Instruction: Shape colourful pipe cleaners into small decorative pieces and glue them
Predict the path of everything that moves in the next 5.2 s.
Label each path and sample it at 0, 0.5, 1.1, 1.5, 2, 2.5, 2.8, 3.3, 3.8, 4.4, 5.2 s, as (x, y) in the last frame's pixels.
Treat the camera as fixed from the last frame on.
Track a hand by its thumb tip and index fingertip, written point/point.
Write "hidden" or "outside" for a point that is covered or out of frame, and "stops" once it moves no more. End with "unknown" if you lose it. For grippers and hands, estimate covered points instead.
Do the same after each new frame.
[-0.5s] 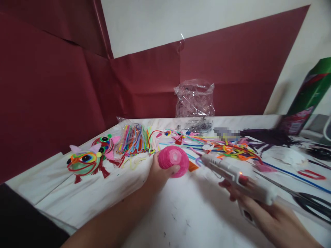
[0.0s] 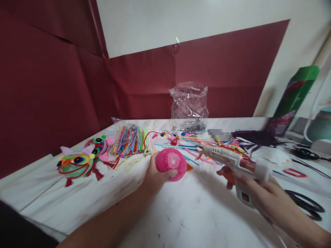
white hot glue gun: (238, 167) (227, 189) (226, 190) (226, 191) (226, 191) (226, 192) (226, 192) (226, 192) (227, 192) (227, 194) (218, 185)
left hand: (176, 171)/(163, 153) (184, 179)/(167, 155) (184, 179)/(167, 155) stops
right hand: (234, 172)/(226, 182) (227, 208)/(217, 188) (221, 201)/(221, 207) (222, 202)/(222, 208) (221, 201)/(223, 209) (221, 202)/(223, 209) (223, 201)/(226, 211) (222, 202)/(224, 210) (222, 203)/(225, 210) (222, 203)/(226, 210) (232, 196)/(224, 191)

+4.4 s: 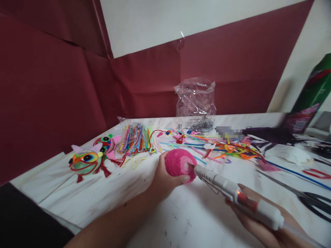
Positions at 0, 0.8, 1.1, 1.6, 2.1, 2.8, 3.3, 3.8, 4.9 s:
clear plastic ball half wrapped in pink pipe cleaners: (181, 165) (177, 163) (174, 159) (176, 162) (183, 169) (184, 171) (186, 171) (186, 172) (176, 160)
black-handled scissors: (302, 195) (302, 195) (302, 195) (311, 201) (216, 160) (217, 161) (216, 161) (218, 161) (208, 181)
white hot glue gun: (239, 196) (228, 185) (225, 187) (222, 197) stops
left hand: (190, 178)/(173, 153) (181, 168)/(168, 153) (179, 162)/(166, 148) (184, 167)/(169, 150) (189, 183)/(174, 155) (190, 183)/(175, 156) (192, 185)/(177, 157) (192, 185)/(177, 157) (183, 172)/(165, 150)
right hand: (233, 205)/(237, 212) (243, 197)/(233, 192) (240, 197)/(236, 190) (298, 196)/(307, 199) (210, 153)/(210, 158) (215, 151)/(211, 158) (210, 158)/(210, 163) (213, 151)/(211, 158) (203, 176)/(202, 180)

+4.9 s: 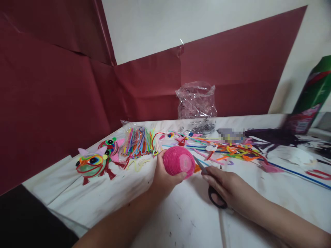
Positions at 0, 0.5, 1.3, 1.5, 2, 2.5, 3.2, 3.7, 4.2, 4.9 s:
clear plastic ball half wrapped in pink pipe cleaners: (179, 162) (182, 163) (182, 165) (185, 169) (184, 174) (186, 174) (185, 176) (185, 176) (185, 173) (186, 168)
black-handled scissors: (211, 182) (212, 191) (217, 180) (211, 186) (209, 192) (210, 191) (208, 193) (208, 193) (209, 190) (211, 187)
left hand: (186, 173)/(168, 152) (185, 174)/(171, 153) (186, 174)/(171, 153) (189, 178)/(176, 155) (184, 177)/(177, 158) (186, 174)/(179, 161) (188, 173)/(179, 161) (186, 170)/(179, 161) (181, 165)/(177, 158) (193, 188)/(175, 152)
right hand: (206, 176)/(206, 181) (200, 180)/(207, 190) (206, 168)/(211, 180) (201, 174)/(209, 184) (198, 181)/(205, 193) (199, 178)/(209, 189) (198, 182)/(207, 193) (198, 182)/(205, 193) (198, 178)/(202, 189) (201, 173)/(202, 184)

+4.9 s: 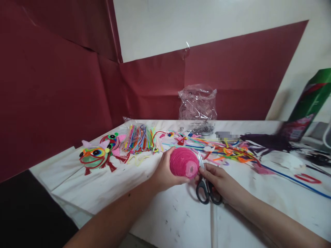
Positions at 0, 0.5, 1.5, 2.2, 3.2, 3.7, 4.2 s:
clear plastic ball half wrapped in pink pipe cleaners: (184, 163) (176, 156) (193, 169) (188, 168) (174, 156) (175, 160) (175, 159)
black-handled scissors: (206, 181) (247, 175) (249, 180) stops
white hot glue gun: (219, 194) (219, 194) (219, 194) hidden (234, 188) (323, 189) hidden
left hand: (189, 182)/(175, 149) (171, 155)/(173, 146) (190, 177)/(184, 153) (190, 175)/(181, 154) (172, 157)/(167, 146) (173, 160)/(169, 151) (174, 163)/(171, 151)
right hand: (198, 168)/(198, 179) (229, 160)/(235, 166) (198, 186)/(196, 153) (195, 180)/(195, 155) (258, 192)/(244, 180) outside (249, 182)/(245, 162)

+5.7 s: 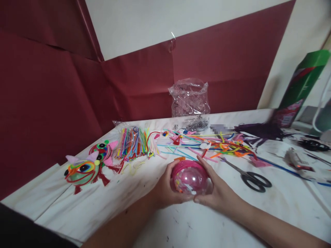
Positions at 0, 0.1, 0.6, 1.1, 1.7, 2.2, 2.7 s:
clear plastic ball half wrapped in pink pipe cleaners: (190, 180) (189, 181) (191, 189) (197, 168) (159, 131) (155, 134) (160, 131)
left hand: (192, 202)/(181, 161) (190, 201)/(180, 162) (187, 191)/(185, 168) (172, 173)/(173, 182) (190, 200)/(190, 207) (189, 199)/(189, 205) (167, 167)/(158, 176)
right hand: (193, 199)/(198, 158) (194, 202)/(197, 160) (197, 214)/(191, 169) (204, 172)/(210, 151) (163, 132)/(171, 122) (157, 138)/(164, 126) (211, 115)/(212, 121)

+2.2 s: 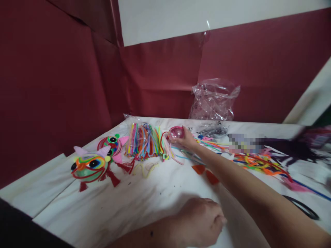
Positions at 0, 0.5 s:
clear plastic ball half wrapped in pink pipe cleaners: (177, 134) (188, 133)
left hand: (222, 221)/(221, 228) (194, 176)/(184, 187)
right hand: (174, 139)/(181, 127) (251, 122)/(249, 130)

